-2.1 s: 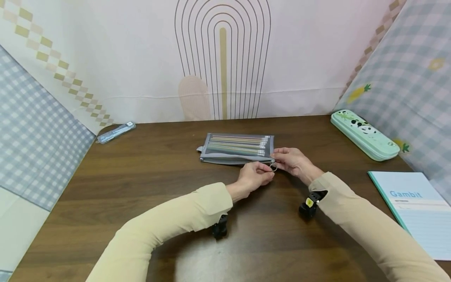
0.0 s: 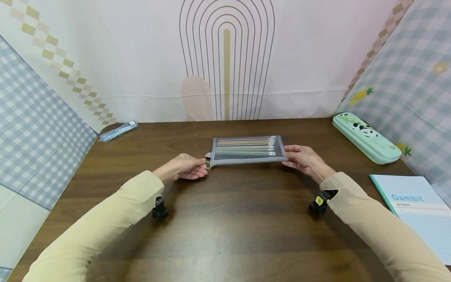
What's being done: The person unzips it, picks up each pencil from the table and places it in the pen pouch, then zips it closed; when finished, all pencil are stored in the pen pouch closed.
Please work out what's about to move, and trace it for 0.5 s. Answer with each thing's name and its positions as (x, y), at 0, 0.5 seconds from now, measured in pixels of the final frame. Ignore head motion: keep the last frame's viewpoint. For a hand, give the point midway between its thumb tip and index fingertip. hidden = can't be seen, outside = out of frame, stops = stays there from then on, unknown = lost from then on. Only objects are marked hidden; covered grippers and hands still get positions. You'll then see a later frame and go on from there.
left hand: (208, 165) (210, 151)

